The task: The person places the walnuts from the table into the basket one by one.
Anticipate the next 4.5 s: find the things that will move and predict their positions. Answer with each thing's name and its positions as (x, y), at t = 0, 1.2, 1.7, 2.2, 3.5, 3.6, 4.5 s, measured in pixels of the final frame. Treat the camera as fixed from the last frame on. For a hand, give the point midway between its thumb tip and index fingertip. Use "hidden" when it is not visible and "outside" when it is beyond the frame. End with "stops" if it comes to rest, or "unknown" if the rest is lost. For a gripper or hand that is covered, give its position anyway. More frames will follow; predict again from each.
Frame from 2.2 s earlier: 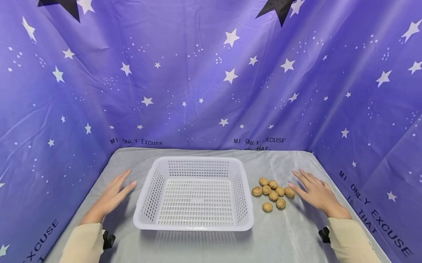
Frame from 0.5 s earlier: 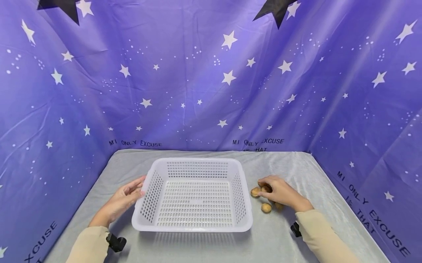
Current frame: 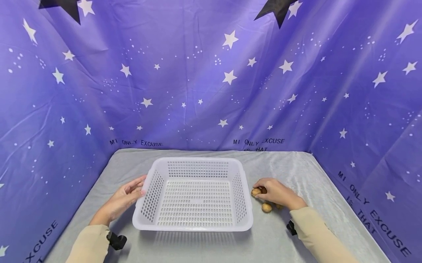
light brown walnut: (256, 192) (256, 170) (224, 162) (188, 177) (178, 184) stops
right hand: (258, 194) (259, 171) (225, 164) (189, 179) (186, 173) (190, 171) (250, 165)

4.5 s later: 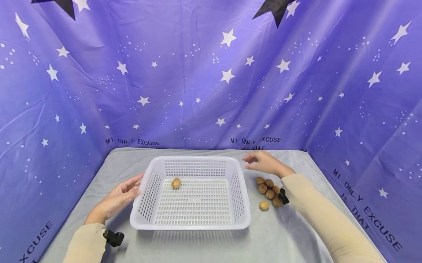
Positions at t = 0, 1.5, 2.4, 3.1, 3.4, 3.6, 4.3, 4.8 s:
light brown walnut: (260, 180) (258, 170) (226, 157) (195, 171) (190, 179) (188, 182) stops
right hand: (247, 164) (260, 169) (227, 157) (194, 172) (190, 180) (188, 181) (190, 179) (195, 169)

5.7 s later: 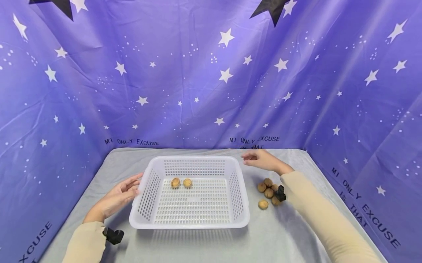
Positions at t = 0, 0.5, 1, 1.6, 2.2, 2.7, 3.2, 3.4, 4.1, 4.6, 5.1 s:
light brown walnut: (268, 183) (268, 183) (268, 182) (266, 171) (252, 161) (227, 159) (204, 170) (200, 176) (200, 182) stops
right hand: (245, 160) (266, 175) (270, 182) (269, 170) (254, 160) (228, 160) (205, 171) (200, 177) (199, 181) (201, 173) (220, 167)

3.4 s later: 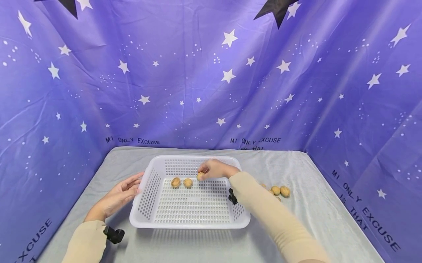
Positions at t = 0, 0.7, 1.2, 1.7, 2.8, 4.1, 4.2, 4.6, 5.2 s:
light brown walnut: (263, 186) (263, 186) hidden hidden (261, 189) (252, 165) (249, 163) (229, 161) (215, 171)
right hand: (201, 177) (200, 181) (202, 173) (221, 167) (262, 186) (253, 166) (249, 165) (229, 163) (215, 173)

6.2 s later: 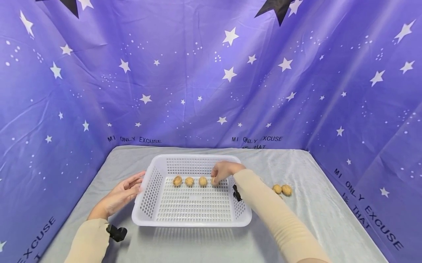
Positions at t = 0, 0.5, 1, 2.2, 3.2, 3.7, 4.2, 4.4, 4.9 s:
light brown walnut: (287, 190) (287, 190) hidden (287, 190) (269, 168) (231, 162) (197, 175) (185, 183) (171, 193)
right hand: (215, 182) (218, 171) (239, 164) (290, 192) (271, 168) (232, 164) (198, 177) (185, 185) (170, 196)

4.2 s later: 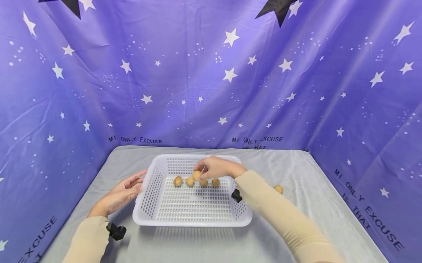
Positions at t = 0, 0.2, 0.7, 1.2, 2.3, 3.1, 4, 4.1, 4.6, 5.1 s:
light brown walnut: (197, 175) (185, 183) (171, 193) stops
light brown walnut: (278, 189) (278, 189) (278, 189) (278, 189) (278, 189) (278, 189) (279, 189) (279, 189) (275, 177) (258, 164)
right hand: (198, 177) (186, 185) (171, 196) (171, 197) (206, 176) (262, 173) (282, 191) (282, 191) (277, 177) (260, 164)

